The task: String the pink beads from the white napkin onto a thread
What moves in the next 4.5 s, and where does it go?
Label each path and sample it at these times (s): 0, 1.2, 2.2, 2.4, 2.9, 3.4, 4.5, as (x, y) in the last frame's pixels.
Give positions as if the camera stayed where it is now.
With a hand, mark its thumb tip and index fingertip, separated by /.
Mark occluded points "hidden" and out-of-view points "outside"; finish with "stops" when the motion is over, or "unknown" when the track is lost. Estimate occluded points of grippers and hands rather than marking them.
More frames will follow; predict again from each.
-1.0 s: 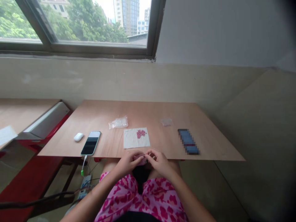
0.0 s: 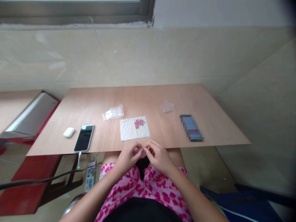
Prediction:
left hand: (142, 149)/(142, 151) (141, 150)/(141, 152) (142, 148)/(137, 153) (141, 148)/(134, 154) (141, 148)/(135, 154) (144, 153)/(145, 155) (139, 146)/(139, 148)
right hand: (146, 149)/(145, 152) (144, 149)/(144, 152) (144, 147)/(149, 152) (144, 147)/(150, 153) (144, 147)/(150, 153) (144, 151)/(151, 153) (148, 145)/(154, 149)

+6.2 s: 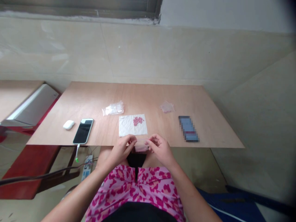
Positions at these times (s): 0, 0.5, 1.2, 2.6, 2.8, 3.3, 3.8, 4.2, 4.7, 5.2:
small clear plastic bag: (142, 146) (163, 129) (166, 108) stops
small clear plastic bag: hidden hidden (114, 108) (134, 152) (134, 154) (133, 149) (125, 138) (120, 132) stops
left hand: (136, 141)/(136, 143) (136, 148)/(138, 152) (113, 113)/(111, 105) (139, 155)/(139, 146) (138, 158)/(141, 150) (133, 149)/(136, 147) (129, 136)/(128, 136) (125, 132)/(125, 131) (127, 134)/(129, 130) (126, 133)/(127, 131)
right hand: (147, 140)/(149, 142) (166, 125)/(170, 125) (159, 132)/(157, 130) (134, 160)/(129, 155) (130, 169)/(127, 157) (131, 165)/(129, 157) (148, 124)/(145, 122) (144, 120)/(143, 121) (125, 132)/(125, 130) (142, 125)/(140, 124)

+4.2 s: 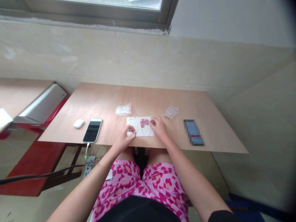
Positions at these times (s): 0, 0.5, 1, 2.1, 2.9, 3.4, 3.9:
right hand: (151, 123)/(150, 123) (138, 132)/(137, 131) (149, 127)/(148, 126) (150, 125)/(150, 123) (145, 129)/(144, 128) (143, 128)/(143, 127) (142, 123)/(141, 123)

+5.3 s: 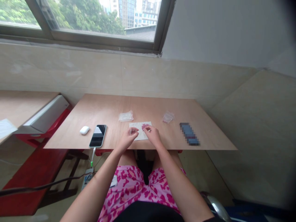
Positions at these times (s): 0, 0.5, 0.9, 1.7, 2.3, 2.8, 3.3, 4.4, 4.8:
small clear plastic bag: (134, 132) (132, 135) (132, 136) (133, 137) (132, 137) (134, 138) (146, 149) (153, 151) (153, 150)
left hand: (139, 133)/(139, 131) (137, 130)/(136, 128) (135, 129)/(135, 126) (138, 131)/(138, 128) (136, 129)/(136, 127) (141, 134)/(141, 133) (151, 141)/(154, 143) (153, 150)/(154, 151) (153, 150)/(153, 151)
right hand: (145, 129)/(144, 130) (146, 129)/(145, 130) (144, 130)/(144, 131) (148, 127)/(147, 129) (149, 129)/(148, 129) (135, 129)/(134, 128) (153, 140)/(151, 139) (157, 150)/(156, 151) (157, 150)/(156, 152)

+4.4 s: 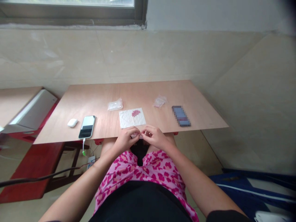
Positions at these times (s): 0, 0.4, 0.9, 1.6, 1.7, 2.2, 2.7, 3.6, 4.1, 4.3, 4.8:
small clear plastic bag: (139, 136) (139, 136) (140, 133) (140, 133) (140, 133) (141, 137) (140, 136) (137, 133) (161, 102) stops
left hand: (139, 135)/(140, 136) (139, 135)/(140, 137) (136, 131)/(137, 133) (138, 129)/(137, 131) (139, 131)/(139, 132) (141, 133)/(140, 135) (139, 130)/(139, 132) (132, 124)/(134, 123) (121, 115)/(123, 115) (120, 107)/(118, 102) (120, 108)/(118, 98)
right hand: (143, 135)/(142, 136) (143, 135)/(142, 136) (145, 134)/(145, 136) (144, 134)/(144, 135) (144, 134)/(144, 134) (144, 134)/(142, 136) (141, 133)/(148, 138) (136, 133)/(136, 132) (162, 105)/(165, 101) (162, 115)/(164, 112) (154, 120)/(153, 121)

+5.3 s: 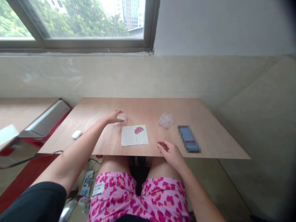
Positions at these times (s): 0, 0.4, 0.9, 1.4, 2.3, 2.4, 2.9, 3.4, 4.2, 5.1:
small clear plastic bag: (121, 118) (141, 149) (138, 156) (136, 158) (132, 162) (132, 153) (125, 142) (125, 141) (123, 138) (122, 138)
left hand: (124, 121)/(123, 113) (143, 152)/(143, 146) (141, 159)/(141, 154) (138, 168)/(142, 165) (131, 164)/(131, 162) (130, 156)/(130, 155) (126, 144)/(126, 142) (126, 145)/(126, 142) (124, 140)/(123, 138) (123, 139)/(122, 137)
right hand: (159, 145)/(157, 144) (148, 154)/(147, 150) (141, 156)/(140, 157) (128, 184)/(136, 175) (132, 172)/(128, 163) (135, 155)/(132, 149) (135, 133)/(134, 133) (133, 135)/(133, 134) (132, 133)/(131, 133) (136, 134)/(136, 135)

